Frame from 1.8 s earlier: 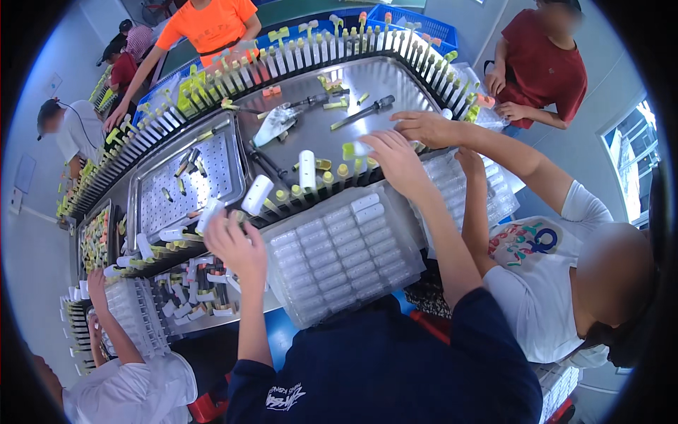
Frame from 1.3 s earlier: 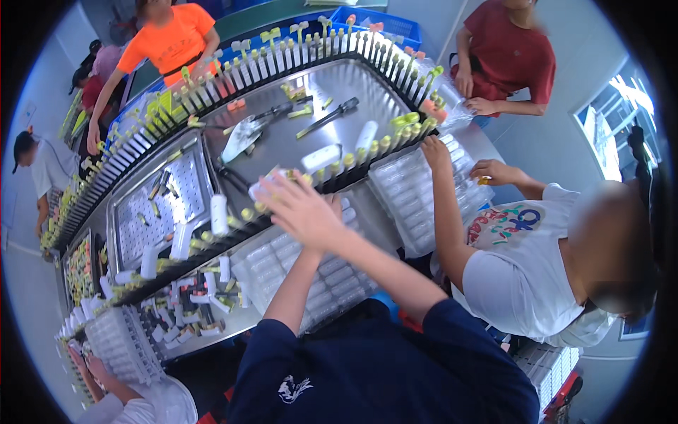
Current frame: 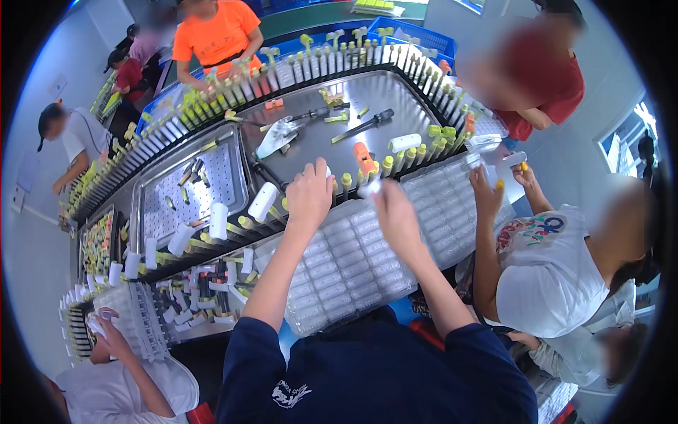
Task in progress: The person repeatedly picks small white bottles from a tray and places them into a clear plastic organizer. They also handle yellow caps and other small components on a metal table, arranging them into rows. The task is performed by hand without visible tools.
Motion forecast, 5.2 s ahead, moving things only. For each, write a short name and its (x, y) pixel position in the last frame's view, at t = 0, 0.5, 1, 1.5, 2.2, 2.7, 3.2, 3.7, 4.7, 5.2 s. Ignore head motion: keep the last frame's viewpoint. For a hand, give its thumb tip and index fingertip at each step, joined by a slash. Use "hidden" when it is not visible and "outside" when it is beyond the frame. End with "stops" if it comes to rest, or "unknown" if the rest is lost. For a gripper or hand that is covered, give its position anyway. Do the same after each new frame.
empty clear plastic tray: (337, 263) (337, 263) (333, 265) (340, 263) (505, 419) outside outside hidden hidden hidden
white plastic shell: (325, 173) (210, 219) (210, 219) (210, 219) hidden hidden hidden hidden hidden hidden
white plastic shell: (370, 189) (296, 161) (253, 200) (253, 200) hidden hidden hidden hidden hidden hidden
white plastic shell: hidden hidden hidden hidden hidden hidden hidden (327, 271) (387, 136) (301, 158)
left hand: (332, 180)/(319, 165) (273, 286)/(260, 276) (283, 288)/(273, 283) (272, 298)/(269, 297) (374, 352)/(390, 317) (342, 286)/(350, 268) (331, 292)/(334, 277) (331, 284)/(332, 273) (359, 153)/(349, 139) (297, 163)/(286, 159)
right hand: (375, 195)/(380, 185) (294, 173)/(305, 167) (304, 221)/(304, 200) (403, 244)/(404, 245) outside unknown

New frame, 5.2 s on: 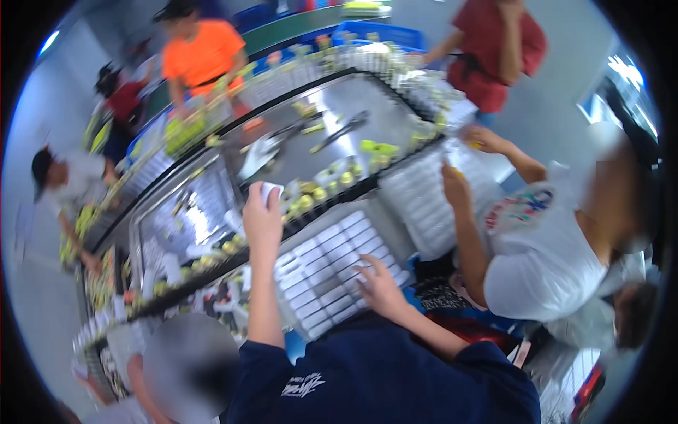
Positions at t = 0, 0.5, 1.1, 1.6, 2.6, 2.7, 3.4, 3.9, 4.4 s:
white plastic shell: (271, 193) (223, 225) (188, 249) (120, 312) (120, 312) (120, 312) hidden hidden hidden
white plastic shell: (288, 265) (288, 265) (288, 265) (288, 265) (265, 219) (255, 221) (237, 225) stops
white plastic shell: hidden hidden hidden (305, 309) (296, 292) (300, 293) (297, 189) (236, 228) (236, 228)
white plastic shell: hidden hidden hidden hidden hidden hidden (338, 270) (338, 262) (320, 215)
left hand: (274, 188)/(263, 186) (237, 216)/(229, 216) (195, 246)/(182, 246) (194, 291)/(181, 287) (307, 305)/(305, 292) (298, 303)/(294, 289) (298, 199)/(293, 181) (297, 280)/(294, 268) (313, 316)/(308, 305)
right hand: (359, 283)/(355, 267) (358, 274)/(354, 262) (361, 280)/(357, 271) (323, 282)/(311, 271) (273, 224)/(258, 209) (263, 235)/(246, 215) (338, 283)/(333, 276) (346, 268)/(336, 262) (341, 219)/(333, 203)

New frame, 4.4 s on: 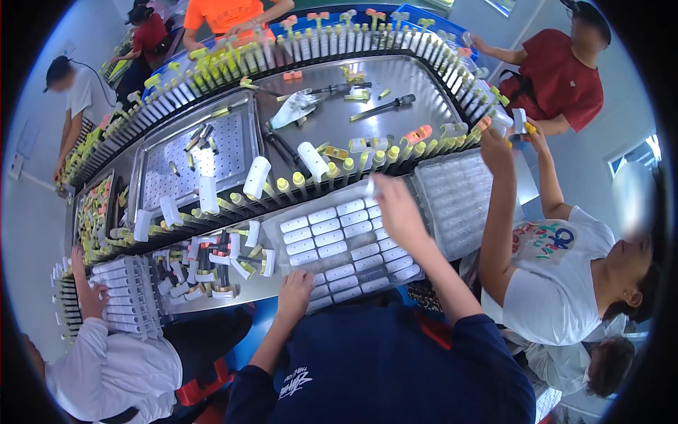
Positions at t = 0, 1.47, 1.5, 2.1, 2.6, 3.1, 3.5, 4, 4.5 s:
white plastic shell: (371, 189) (157, 220) (157, 220) hidden hidden hidden hidden hidden hidden
white plastic shell: (308, 279) (238, 187) (239, 187) (183, 202) (183, 202) hidden hidden hidden hidden
white plastic shell: hidden (364, 254) (364, 254) (369, 261) (358, 250) (318, 171) (211, 203) hidden hidden
white plastic shell: hidden hidden hidden (315, 293) (314, 290) (289, 268) (276, 195) (270, 163) (140, 242)
left hand: (312, 288)/(311, 276) (238, 197)/(242, 174) (238, 196)/(241, 173) (243, 238)/(236, 223) (316, 298)/(315, 287) (296, 276)/(283, 252) (291, 188)/(279, 159) (281, 160)/(265, 156) (333, 271)/(331, 263)
right hand: (378, 197)/(375, 178) (363, 267)/(364, 248) (369, 268)/(370, 250) (372, 272)/(365, 259) (368, 252)/(364, 240) (325, 176)/(315, 157) (276, 189)/(276, 176) (319, 296)/(303, 279) (367, 273)/(359, 258)

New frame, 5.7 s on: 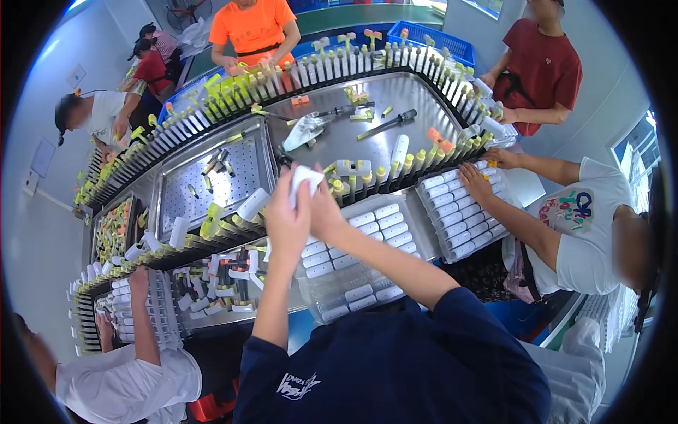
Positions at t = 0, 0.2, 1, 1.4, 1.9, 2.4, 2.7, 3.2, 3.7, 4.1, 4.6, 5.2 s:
white plastic shell: (306, 180) (336, 168) (248, 204) (248, 204) hidden hidden hidden hidden hidden hidden hidden hidden
white plastic shell: (298, 204) (281, 190) (281, 190) (281, 190) hidden hidden hidden hidden hidden hidden hidden hidden
white plastic shell: hidden hidden (360, 288) (363, 287) (296, 183) (244, 187) (221, 215) (186, 219) (154, 241) (156, 239) hidden hidden
white plastic shell: hidden hidden (385, 283) (390, 282) (388, 242) (376, 185) (330, 175) (257, 197) (183, 233) (183, 233) hidden hidden
white plastic shell: hidden hidden (319, 262) (319, 262) (319, 262) (319, 262) (319, 262) (319, 262) (319, 262) (319, 262) (320, 255) (358, 212)
white plastic shell: hidden hidden hidden hidden hidden hidden hidden hidden hidden hidden (370, 237) (380, 227)
left hand: (306, 185)/(295, 174) (336, 173)/(330, 157) (344, 275)/(343, 268) (363, 295)/(364, 282) (300, 195)/(299, 170) (250, 187)/(246, 181) (223, 210)/(218, 213) (195, 217)/(185, 217) (165, 243)/(148, 238) (298, 273)/(294, 262) (325, 271)/(326, 257) (363, 221)/(354, 199)
right hand: (295, 211)/(287, 188) (322, 283)/(312, 265) (385, 292)/(379, 284) (390, 292)/(381, 283) (389, 244)/(385, 230) (369, 187)/(373, 169) (329, 186)/(315, 169) (255, 203)/(248, 190) (213, 231)/(197, 213) (354, 255)/(346, 245) (368, 240)/(364, 233) (388, 215)/(390, 209)

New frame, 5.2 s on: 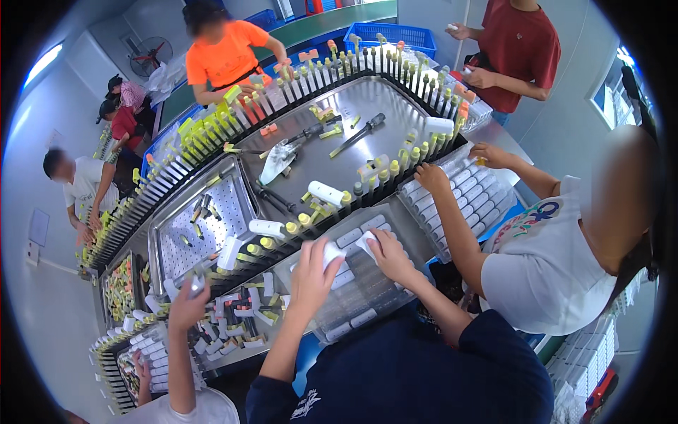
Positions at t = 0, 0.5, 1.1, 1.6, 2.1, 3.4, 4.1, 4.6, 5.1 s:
white plastic shell: (332, 255) (334, 185) (267, 227) (267, 227) hidden hidden hidden hidden hidden
white plastic shell: (369, 243) (393, 167) (310, 184) (264, 225) (264, 225) hidden hidden hidden hidden
white plastic shell: (338, 332) (338, 332) (338, 332) (340, 329) (297, 223) (195, 278) hidden hidden hidden
white plastic shell: (362, 318) (362, 318) (362, 318) (363, 319) (361, 318) (221, 256) hidden hidden hidden
white plastic shell: hidden hidden hidden (313, 282) hidden hidden (300, 289) (256, 266) (170, 334)
white plastic shell: hidden hidden (341, 278) (341, 278) (341, 278) hidden (335, 286) (328, 284) (269, 242)
left hand: (340, 260)/(327, 239) (341, 193)/(331, 182) (304, 261)/(293, 246) (341, 336)/(337, 328) (297, 229)/(290, 225) (302, 299)/(297, 289) (311, 293)/(309, 282) (269, 242)/(271, 223) (259, 262)/(247, 242)
right hand: (369, 242)/(370, 233) (387, 162)/(394, 159) (312, 215)/(303, 190) (373, 319)/(365, 313) (369, 322)/(364, 314) (236, 273)/(225, 246) (345, 294)/(336, 284) (337, 284)/(333, 274) (277, 243)/(265, 227)

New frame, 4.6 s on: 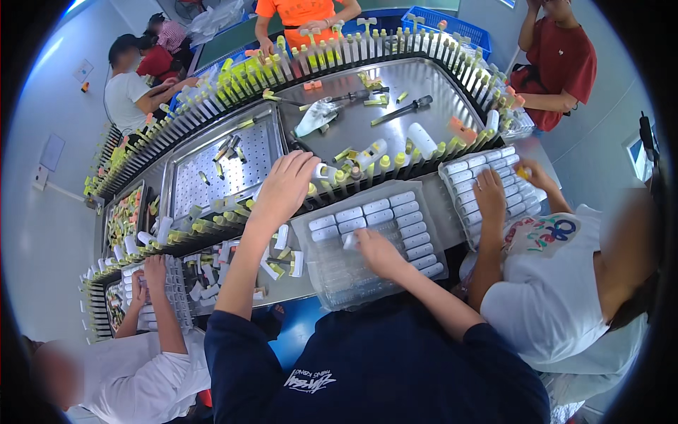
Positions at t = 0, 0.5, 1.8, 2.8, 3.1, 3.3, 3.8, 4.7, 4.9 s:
white plastic shell: (321, 171) (192, 227) (192, 227) hidden hidden hidden hidden hidden hidden
white plastic shell: (351, 242) (309, 177) (231, 205) hidden hidden hidden hidden hidden hidden
white plastic shell: hidden hidden (276, 189) (181, 215) (181, 215) (181, 215) hidden hidden hidden
white plastic shell: hidden hidden (344, 233) (263, 188) (246, 181) (246, 181) (246, 181) hidden hidden
white plastic shell: hidden hidden (325, 233) (317, 228) (316, 212) (310, 162) (266, 182) (194, 220) (194, 220)
white plastic shell: hidden hidden hidden hidden (369, 208) (371, 206) (358, 198) (226, 206) (226, 206)
left hand: (306, 180)/(315, 160) (286, 203)/(280, 178) (287, 188)/(287, 174) (330, 235)/(332, 226) (323, 222)/(321, 205) (312, 175)/(308, 156) (279, 183)/(266, 175) (355, 228)/(354, 217) (354, 231)/(354, 218)
right hand: (358, 245)/(357, 234) (314, 183)/(307, 162) (351, 238)/(352, 228) (319, 203)/(312, 180) (371, 224)/(367, 215) (371, 224)/(366, 216) (375, 210)/(369, 198) (299, 235)/(289, 218) (367, 221)/(363, 208)

